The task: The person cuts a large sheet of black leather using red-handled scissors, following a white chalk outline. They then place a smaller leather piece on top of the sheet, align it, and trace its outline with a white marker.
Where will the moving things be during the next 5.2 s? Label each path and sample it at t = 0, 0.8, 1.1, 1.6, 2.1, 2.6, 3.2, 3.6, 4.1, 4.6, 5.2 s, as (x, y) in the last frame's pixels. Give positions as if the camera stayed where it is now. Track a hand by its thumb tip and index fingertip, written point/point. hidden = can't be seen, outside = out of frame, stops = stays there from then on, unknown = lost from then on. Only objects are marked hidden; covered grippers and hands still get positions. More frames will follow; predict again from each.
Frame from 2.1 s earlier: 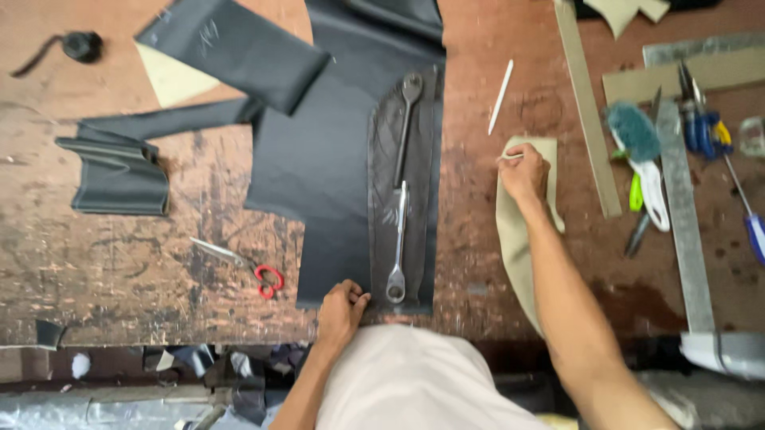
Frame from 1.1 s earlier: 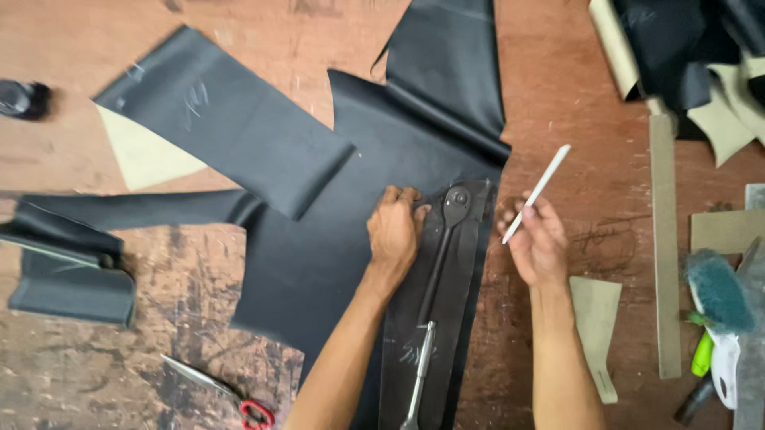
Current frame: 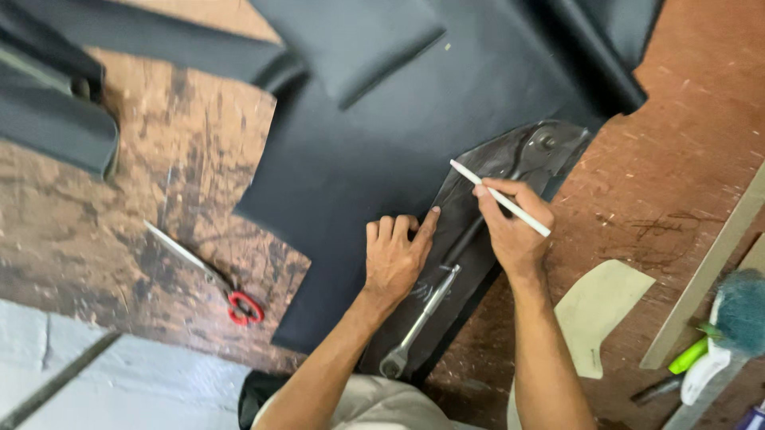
white marker pen: (500, 198) (487, 212) (475, 234) (445, 281) (418, 330) (403, 355) (379, 404) (376, 423) (480, 374) (541, 215) (495, 188)
left hand: (429, 232)/(438, 207) (423, 247)/(427, 223) (419, 253)/(427, 228) (390, 285)/(410, 261) (377, 331)/(392, 304) (363, 349)/(378, 326) (363, 362)/(349, 357) (325, 363)/(317, 361) (373, 347)/(371, 330) (488, 212)/(478, 168) (488, 216)/(480, 180)
right hand: (482, 188)/(489, 181) (472, 201)/(476, 196) (460, 224)/(465, 220) (433, 263)/(439, 260) (412, 304)/(418, 301) (395, 336)/(400, 333) (373, 380)/(377, 375) (368, 400)/(369, 396) (468, 352)/(471, 339) (530, 207)/(535, 199) (488, 183)/(490, 173)

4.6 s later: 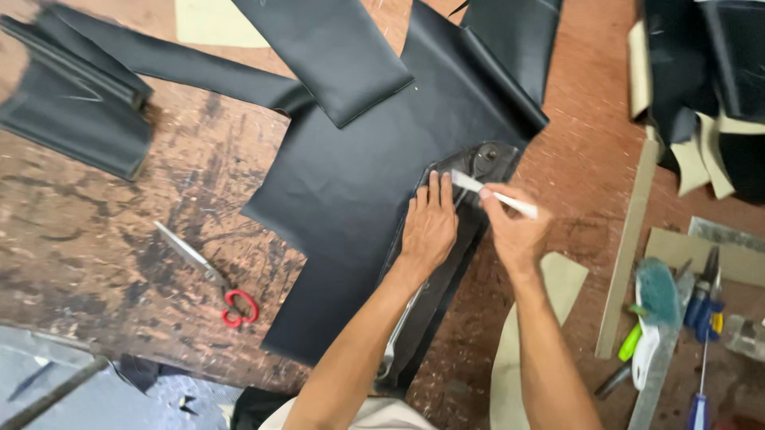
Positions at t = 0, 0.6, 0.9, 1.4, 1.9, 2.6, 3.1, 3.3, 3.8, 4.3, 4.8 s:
white marker pen: (494, 195) (461, 180) (465, 174) (471, 172) (491, 164) (511, 146) (536, 144) (547, 145) (532, 147) (540, 153) (587, 190)
left hand: (454, 213)/(444, 178) (455, 218)/(446, 191) (459, 219)/(446, 187) (465, 205)/(440, 172) (468, 206)/(440, 169) (472, 201)/(456, 161) (470, 203)/(455, 158) (490, 198)/(478, 158) (504, 200)/(502, 154) (505, 200)/(502, 157) (502, 190)/(504, 152)
right hand: (485, 195)/(488, 189) (453, 179)/(454, 172) (457, 174)/(458, 167) (466, 169)/(468, 161) (482, 161)/(483, 156) (506, 140)/(508, 136) (528, 139)/(528, 135) (542, 140)/(542, 134) (527, 144)/(526, 139) (535, 151)/(536, 146) (580, 189)/(583, 185)

